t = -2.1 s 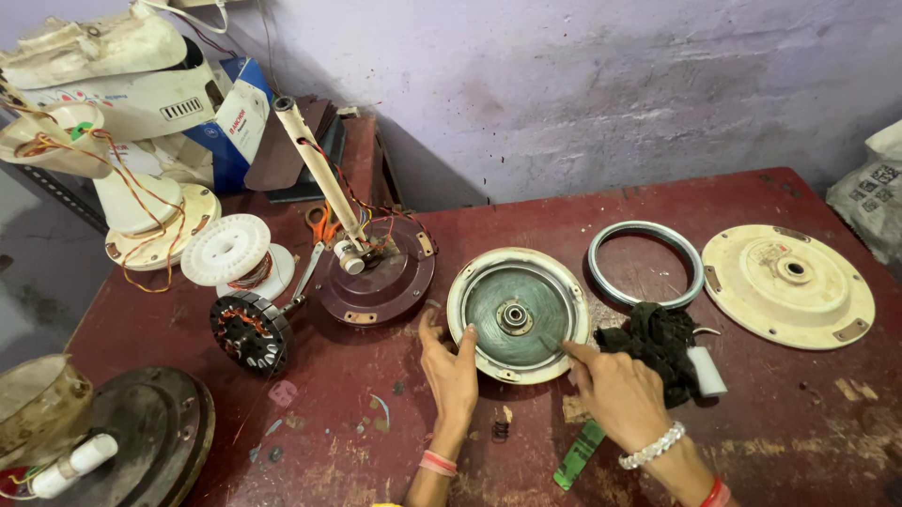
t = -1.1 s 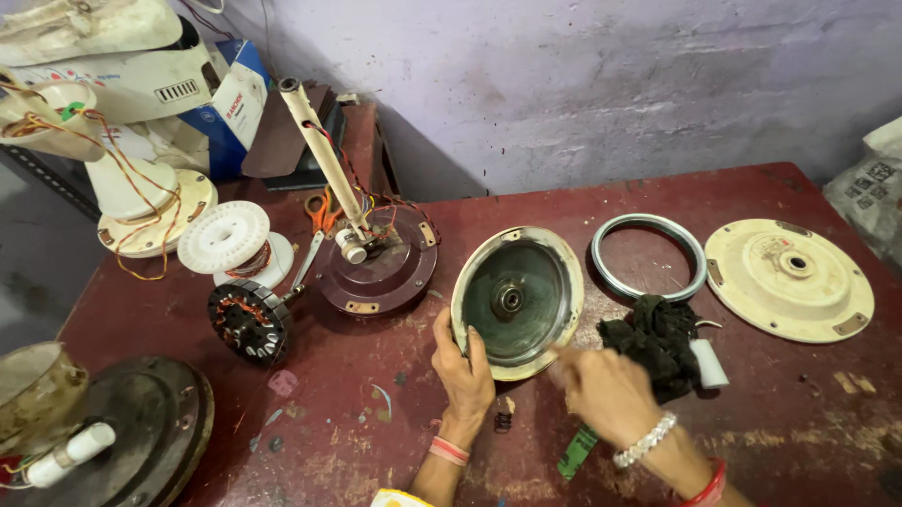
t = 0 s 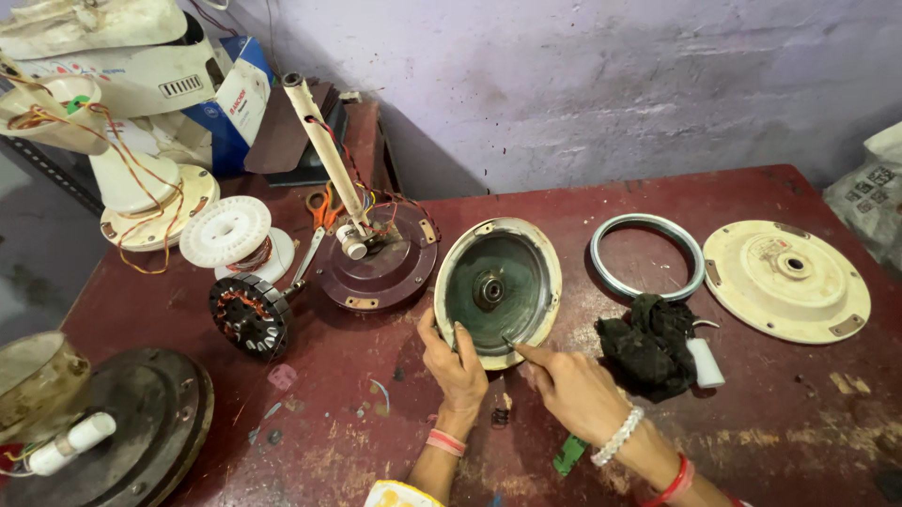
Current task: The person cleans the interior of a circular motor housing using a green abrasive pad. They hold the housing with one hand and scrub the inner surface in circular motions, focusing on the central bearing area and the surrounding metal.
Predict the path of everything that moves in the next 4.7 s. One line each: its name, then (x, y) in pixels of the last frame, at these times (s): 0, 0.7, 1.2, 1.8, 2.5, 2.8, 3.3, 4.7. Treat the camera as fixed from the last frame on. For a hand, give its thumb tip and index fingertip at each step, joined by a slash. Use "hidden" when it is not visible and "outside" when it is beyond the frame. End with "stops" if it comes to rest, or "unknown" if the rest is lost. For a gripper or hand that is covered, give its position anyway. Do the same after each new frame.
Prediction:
thin metal scraping tool: (510, 344) (538, 315) (515, 341) (530, 324) (534, 309) (532, 308) (499, 348) (523, 301)
right hand: (535, 355)/(517, 328) (558, 341)/(540, 316) (534, 361)/(522, 336) (552, 356)/(533, 327) (558, 341)/(540, 314) (546, 335)/(531, 308) (531, 358)/(508, 330) (534, 321)/(520, 297)

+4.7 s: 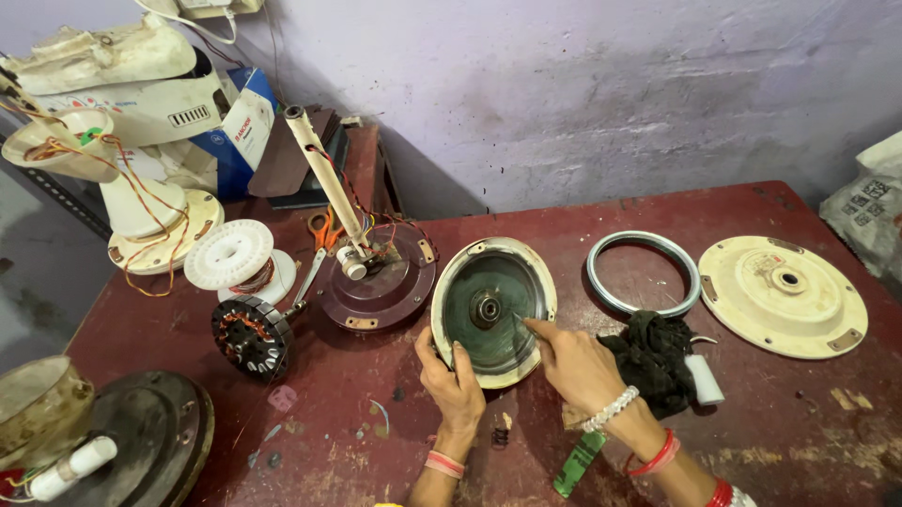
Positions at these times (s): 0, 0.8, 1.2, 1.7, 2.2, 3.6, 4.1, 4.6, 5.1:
thin metal scraping tool: (520, 320) (512, 327) (520, 309) (512, 332) (511, 328) (516, 321) (510, 348) (507, 352) (525, 322)
right hand: (532, 340)/(517, 316) (540, 352)/(520, 321) (528, 338)/(519, 310) (541, 354)/(521, 331) (543, 351)/(521, 322) (525, 347)/(514, 321) (534, 363)/(517, 341) (537, 375)/(514, 341) (532, 346)/(522, 324)

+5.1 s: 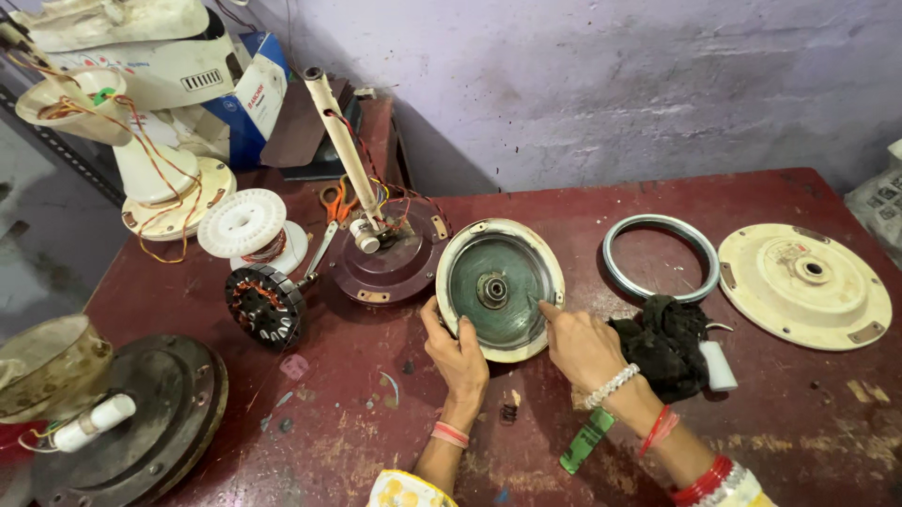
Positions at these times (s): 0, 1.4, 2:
thin metal scraping tool: (538, 301) (516, 326) (521, 317)
right hand: (545, 325)/(535, 303) (548, 346)/(526, 320) (542, 338)/(530, 318)

